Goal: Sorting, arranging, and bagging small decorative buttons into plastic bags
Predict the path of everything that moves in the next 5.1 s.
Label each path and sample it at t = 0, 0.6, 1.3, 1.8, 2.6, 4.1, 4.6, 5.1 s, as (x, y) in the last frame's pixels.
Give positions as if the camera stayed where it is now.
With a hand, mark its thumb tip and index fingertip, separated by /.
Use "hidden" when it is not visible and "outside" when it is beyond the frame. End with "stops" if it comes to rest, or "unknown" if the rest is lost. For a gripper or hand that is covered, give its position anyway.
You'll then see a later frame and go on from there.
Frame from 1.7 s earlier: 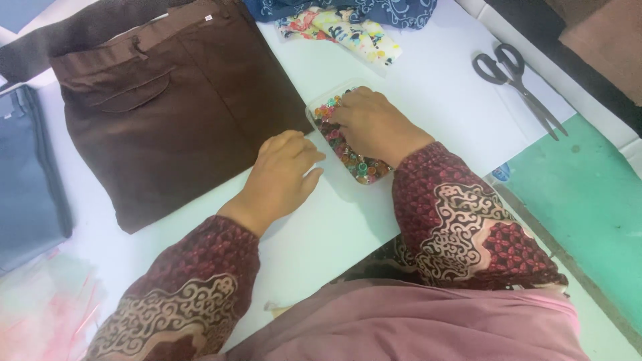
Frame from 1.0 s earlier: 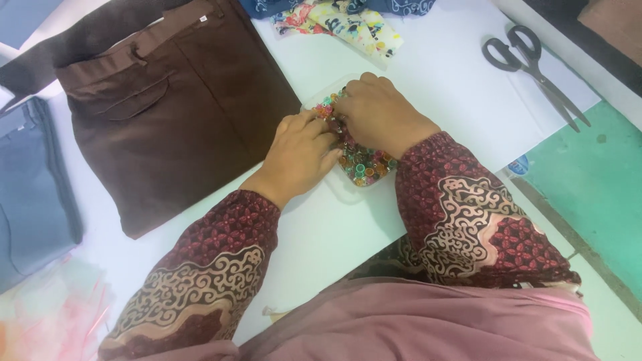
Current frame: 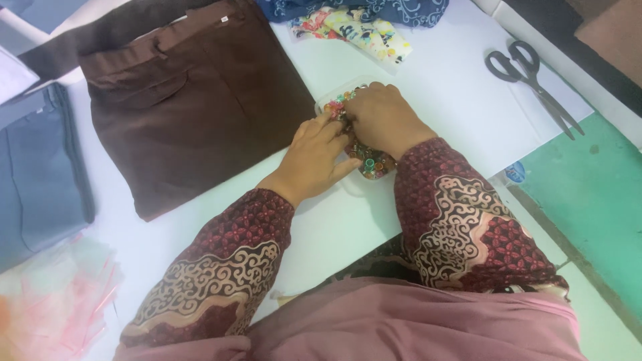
silver round button: hidden (271, 179) (261, 201) (251, 219) hidden (254, 218) stops
silver round button: hidden hidden hidden hidden hidden (246, 203) (256, 205) (256, 214)
left hand: (361, 162)/(345, 142) (228, 189)/(238, 180) (230, 214)/(228, 212) (231, 227)/(223, 221) (332, 155)/(349, 157) (216, 212)/(216, 210) (238, 225)/(232, 214) (240, 226)/(234, 216)
right hand: (360, 115)/(354, 118) (268, 187)/(268, 185) (243, 194)/(241, 198) (241, 212)/(243, 218) (378, 130)/(361, 136) (242, 199)/(243, 202) (248, 194)/(252, 197) (252, 217)/(251, 211)

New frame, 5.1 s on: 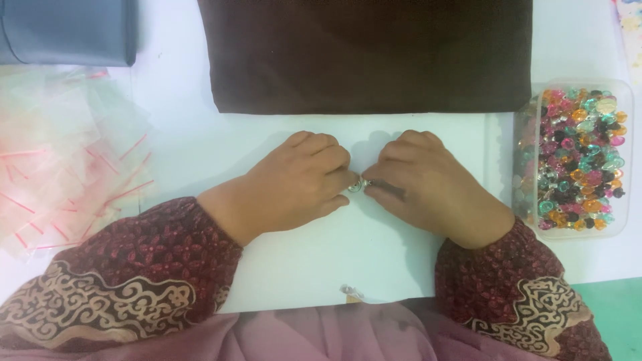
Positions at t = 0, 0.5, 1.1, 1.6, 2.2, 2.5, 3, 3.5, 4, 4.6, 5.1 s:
silver round button: hidden hidden hidden hidden (408, 195) (352, 172) (352, 168) (342, 181) hidden hidden hidden
left hand: (346, 194)/(346, 180) (353, 205)/(351, 184) (502, 236)/(508, 224) (540, 186)/(528, 175) (382, 197)/(394, 198) (330, 177)/(331, 177) (328, 180)/(336, 172) (330, 199)/(337, 180) (337, 212)/(345, 182) (487, 238)/(532, 210) (499, 224)/(527, 187)
right hand: (365, 192)/(368, 183) (369, 197)/(384, 199) (574, 186)/(568, 174) (562, 177)/(562, 171) (421, 192)/(412, 196) (365, 160)/(377, 181) (361, 164)/(357, 167) (358, 171)/(353, 177) (367, 182)/(359, 189) (616, 192)/(585, 180) (547, 187)/(545, 177)

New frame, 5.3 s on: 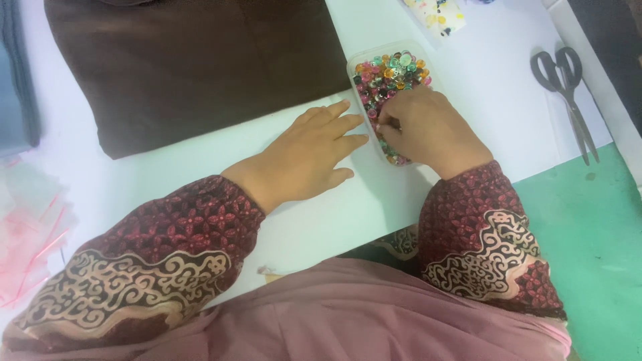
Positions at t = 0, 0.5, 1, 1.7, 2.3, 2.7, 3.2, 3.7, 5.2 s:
silver round button: hidden (292, 152) (241, 166) (240, 173) hidden hidden hidden hidden hidden
left hand: (348, 172)/(360, 140) (234, 164)/(243, 144) (209, 166)/(216, 160) (228, 204)/(227, 170) (273, 212)/(277, 183) (379, 195)/(391, 170) (406, 160)/(393, 154) (387, 148)/(382, 145) (401, 133)/(401, 129)
right hand: (383, 126)/(384, 125) (292, 155)/(292, 155) (236, 163)/(238, 164) (245, 155)/(238, 164) (320, 153)/(321, 160) (444, 148)/(430, 143) (431, 144)/(419, 129) (419, 129)/(410, 125) (426, 130)/(428, 135)

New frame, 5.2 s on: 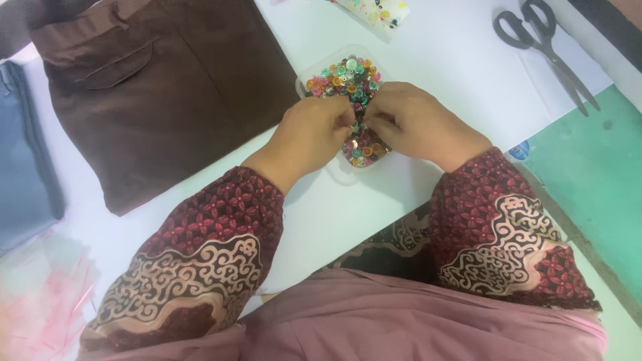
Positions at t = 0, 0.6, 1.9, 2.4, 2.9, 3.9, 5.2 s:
silver round button: hidden (234, 180) (188, 218) (192, 218) (188, 220) (195, 223) (200, 225)
dark-rimmed silver button: hidden (294, 175) (198, 202) (198, 202) (199, 203) (205, 208) (211, 210)
left hand: (346, 130)/(347, 126) (230, 177)/(226, 181) (179, 211)/(182, 218) (187, 220)/(188, 210) (180, 221)/(190, 213) (185, 222)/(193, 217) (214, 238)/(192, 217)
right hand: (369, 121)/(374, 125) (303, 170)/(302, 171) (209, 192)/(199, 203) (214, 189)/(205, 188) (213, 194)/(202, 202) (224, 192)/(208, 206) (224, 220)/(216, 209)

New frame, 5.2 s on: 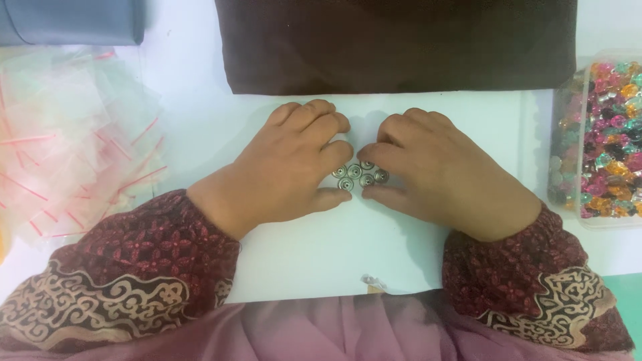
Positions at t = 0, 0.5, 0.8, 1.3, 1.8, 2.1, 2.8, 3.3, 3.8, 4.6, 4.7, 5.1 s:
silver round button: hidden hidden hidden hidden hidden hidden hidden (324, 169) (323, 190) (326, 181) stops
left hand: (347, 197)/(338, 159) (337, 195)/(337, 158) (345, 172)/(344, 152) (428, 274)/(437, 228) (586, 225)/(607, 201) (591, 207)/(592, 184) (334, 156)/(354, 150) (307, 157)/(309, 155) (321, 204)/(322, 187) (329, 190)/(330, 161) stops
right hand: (374, 184)/(375, 167) (373, 190)/(368, 166) (373, 186)/(366, 161) (424, 242)/(431, 224) outside outside/(630, 195) (354, 177)/(358, 197) (330, 172)/(335, 185) (373, 158)/(360, 165) (377, 184)/(366, 159) stops

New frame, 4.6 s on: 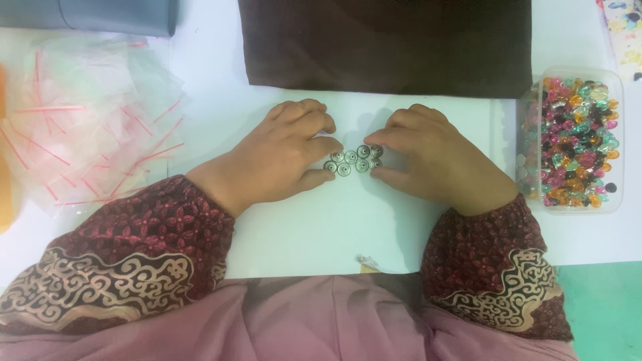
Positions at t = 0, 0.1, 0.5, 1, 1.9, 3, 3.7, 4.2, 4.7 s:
right hand: (374, 171)/(366, 149) (375, 170)/(366, 149) (375, 171)/(366, 152) (385, 172)/(374, 149) (382, 172)/(369, 147) (389, 166)/(375, 152) (379, 174)/(366, 153) (384, 171)/(374, 154) (387, 166)/(376, 147)

